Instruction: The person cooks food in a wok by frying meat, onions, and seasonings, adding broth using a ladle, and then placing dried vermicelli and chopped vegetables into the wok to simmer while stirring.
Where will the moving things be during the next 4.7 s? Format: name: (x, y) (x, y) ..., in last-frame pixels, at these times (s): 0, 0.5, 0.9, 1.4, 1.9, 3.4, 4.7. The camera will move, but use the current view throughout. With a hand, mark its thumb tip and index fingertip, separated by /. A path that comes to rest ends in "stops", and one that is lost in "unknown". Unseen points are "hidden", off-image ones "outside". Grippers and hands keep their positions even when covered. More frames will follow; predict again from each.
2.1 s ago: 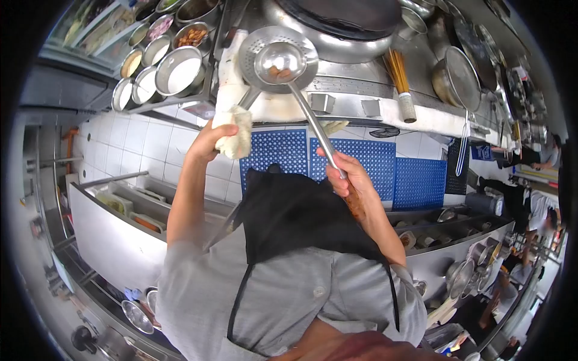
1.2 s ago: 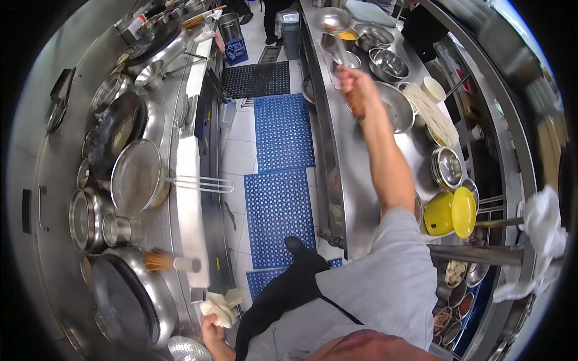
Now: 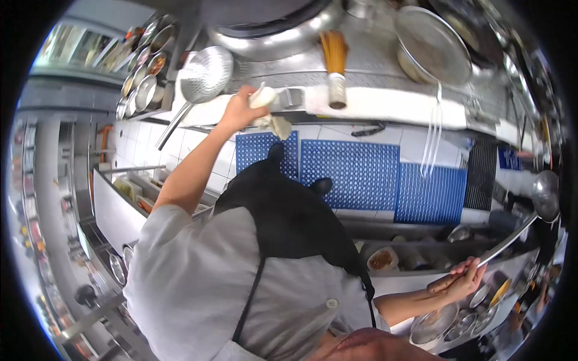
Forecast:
long steel ladle with wooden handle: (515, 236) (280, 43) (196, 22) (186, 25) (195, 28) (363, 94) (341, 100)
small steel ingredient bowl: (347, 327) (347, 327) (347, 327) (347, 327) (347, 327) (347, 327) (351, 5)
handful of chopped red onion: hidden hidden hidden (160, 56) (146, 47) (282, 0) (282, 0)
sliced meat and pale strips: (347, 325) (347, 325) (347, 325) (347, 325) (347, 325) (347, 325) (375, 18)
left hand: (264, 112)/(257, 96) (203, 74)/(197, 60) (138, 60)/(139, 57) (145, 57)/(146, 54) (132, 50)/(133, 47) (219, 4)/outside (194, 109)/(209, 90)
right hand: (479, 259)/(477, 256) (308, 134)/(322, 114) (204, 85)/(234, 71) (190, 78)/(218, 64) (205, 87)/(228, 77) (345, 135)/(360, 119) (373, 38)/(374, 39)

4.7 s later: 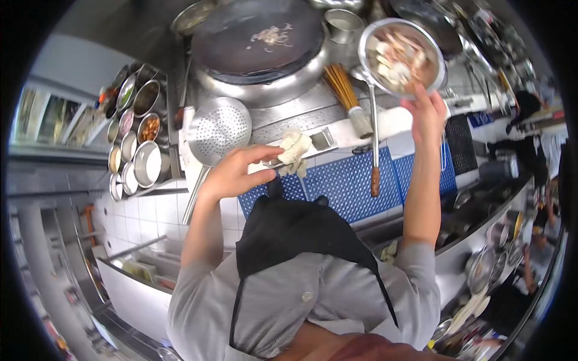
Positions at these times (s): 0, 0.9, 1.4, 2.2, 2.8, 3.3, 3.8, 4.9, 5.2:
long steel ladle with wooden handle: (374, 122) (374, 122) (374, 122) (377, 125) (334, 87) (203, 119) (180, 112) (141, 107) (122, 97)
small steel ingredient bowl: (401, 58) outside (443, 160) hidden hidden hidden hidden hidden hidden
sliced meat and pale strips: (400, 60) (259, 39) stops
left hand: (274, 175)/(281, 150) (215, 185)/(219, 161) (279, 165)/(287, 158) (301, 177)/(319, 168) (102, 148)/(103, 140) (95, 127)/(95, 128) (115, 216)/(115, 216) (100, 89)/(99, 89) (106, 85)/(103, 85)
right hand: (418, 85)/(413, 83) outside/(327, 2) (436, 180)/(433, 182) (371, 168)/(375, 159) (342, 151)/(345, 149) (246, 175)/(248, 172) (214, 155)/(216, 152) (174, 153)/(176, 149) (142, 126)/(146, 108)

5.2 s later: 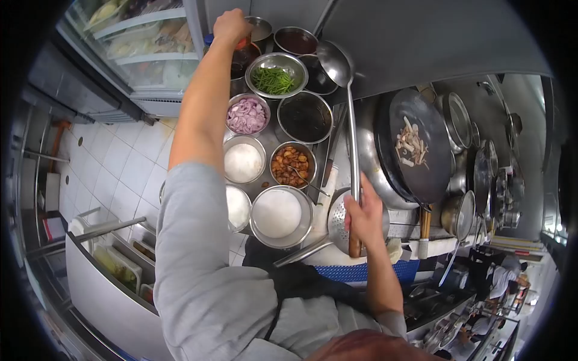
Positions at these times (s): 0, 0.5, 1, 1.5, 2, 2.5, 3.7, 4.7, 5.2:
long steel ladle with wooden handle: (353, 135) (345, 126) (355, 126) (409, 229) (465, 225) (469, 216) (455, 217) (451, 213) (458, 197)
white-capped bottle of amber liquid: (242, 42) (198, 13) (138, 117) (194, 175) (406, 208) (435, 168) (380, 166) (248, 46) hidden
left hand: (250, 27)/(239, 20) outside (150, 103)/(131, 89) (218, 178)/(177, 122) (413, 217)/(413, 175) (425, 179)/(438, 158) (399, 168)/(387, 128) (264, 35)/(242, 24) (367, 197)/(353, 179)
right hand: (348, 199)/(355, 173) (343, 157)/(341, 148) (364, 155)/(350, 144) (399, 240)/(381, 229) (449, 234)/(444, 227) (451, 226)/(450, 216) (448, 232)/(446, 233) (437, 244)/(437, 234) (445, 208)/(443, 203)

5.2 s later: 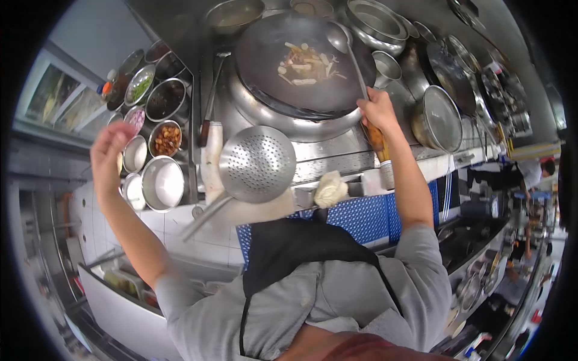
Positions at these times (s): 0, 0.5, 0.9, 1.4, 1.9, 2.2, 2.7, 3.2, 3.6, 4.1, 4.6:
long steel ladle with wooden handle: (359, 77) (379, 109) (387, 97) (375, 79) (374, 114) (380, 113) (374, 108) (401, 152) (395, 105) (364, 122) (335, 44)
large black wok: (305, 65) (305, 65) (305, 65) (305, 65) (305, 62) (317, 77) (317, 67) (318, 75) (317, 85) (309, 65) (309, 66)
sliced meat and pale strips: (306, 65) (322, 78) (323, 79) (323, 79) (321, 88) (326, 100) (317, 52) (328, 81) (315, 61) (305, 69) (305, 69)
left hand: (122, 134)/(127, 127) (327, 215)/(319, 212) (363, 194)/(354, 193) (381, 215)/(381, 206) (341, 119)/(327, 116) (361, 144)/(345, 144) (353, 147)/(339, 147) (363, 138)/(346, 136) (364, 164)/(349, 158) (341, 118)/(330, 116) (342, 132)/(330, 107)
right hand: (361, 103)/(358, 100) (407, 146)/(401, 120) (399, 130)/(395, 113) (377, 108)/(373, 98) (392, 141)/(385, 124) (401, 149)/(397, 127) (389, 133)/(387, 113) (425, 188)/(416, 171) (406, 151)/(411, 119) (365, 179)/(373, 158) (350, 77)/(347, 74)

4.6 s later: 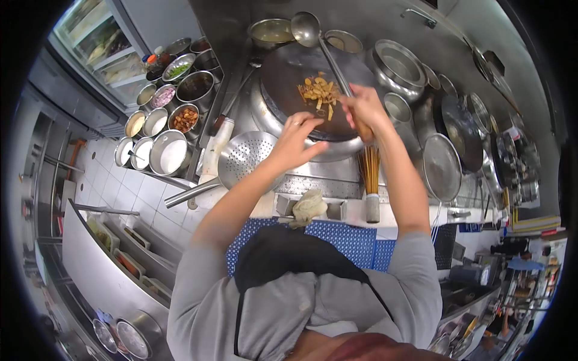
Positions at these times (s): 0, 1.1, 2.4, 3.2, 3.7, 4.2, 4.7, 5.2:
long steel ladle with wooden handle: (334, 69) (311, 33) (359, 129) (419, 98) (422, 81) (390, 116) (364, 107) (366, 114)
left hand: (324, 145)/(319, 121) (226, 236)/(221, 227) (228, 242)/(230, 238) (328, 142)/(325, 127) (336, 134)/(325, 136) (336, 135)/(325, 134) (334, 144)/(329, 133) (334, 136)/(327, 136)
right hand: (341, 99)/(340, 96) (328, 36)/(311, 39) (363, 164)/(366, 149) (414, 120)/(415, 118) (429, 83)/(430, 85) (412, 125)/(397, 123) (360, 131)/(362, 128) (366, 143)/(373, 127)

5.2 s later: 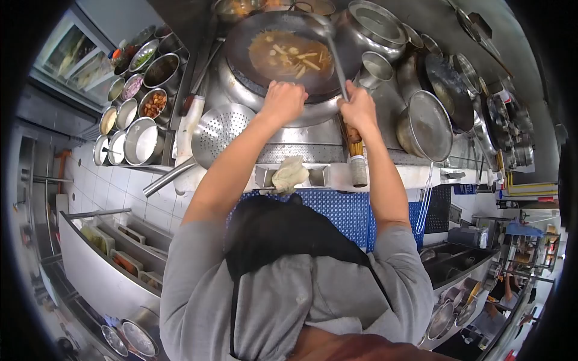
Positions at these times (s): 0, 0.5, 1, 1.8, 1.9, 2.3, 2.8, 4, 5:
long steel ladle with wooden handle: (339, 70) (350, 84) (391, 45) (379, 59) (367, 71) (304, 72) (163, 104) (152, 105) (303, 74)
perforated steel skimmer: (217, 135) (217, 135) (217, 135) (222, 142) (223, 141) (236, 141) stops
left hand: (305, 96)/(298, 98) (305, 97)/(297, 98) (305, 97)/(304, 88) (155, 185)/(152, 180) (150, 175)/(144, 170) (106, 195)/(103, 192) (160, 222)/(162, 218) (149, 218)/(151, 214) (172, 224)/(173, 221)
right hand: (342, 100)/(348, 83) (346, 116)/(356, 103) (387, 64)/(389, 62) (404, 83)/(390, 78) (384, 96)/(378, 91) (309, 135)/(316, 110) (178, 147)/(184, 125) (164, 142)/(169, 129) (302, 103)/(304, 98)

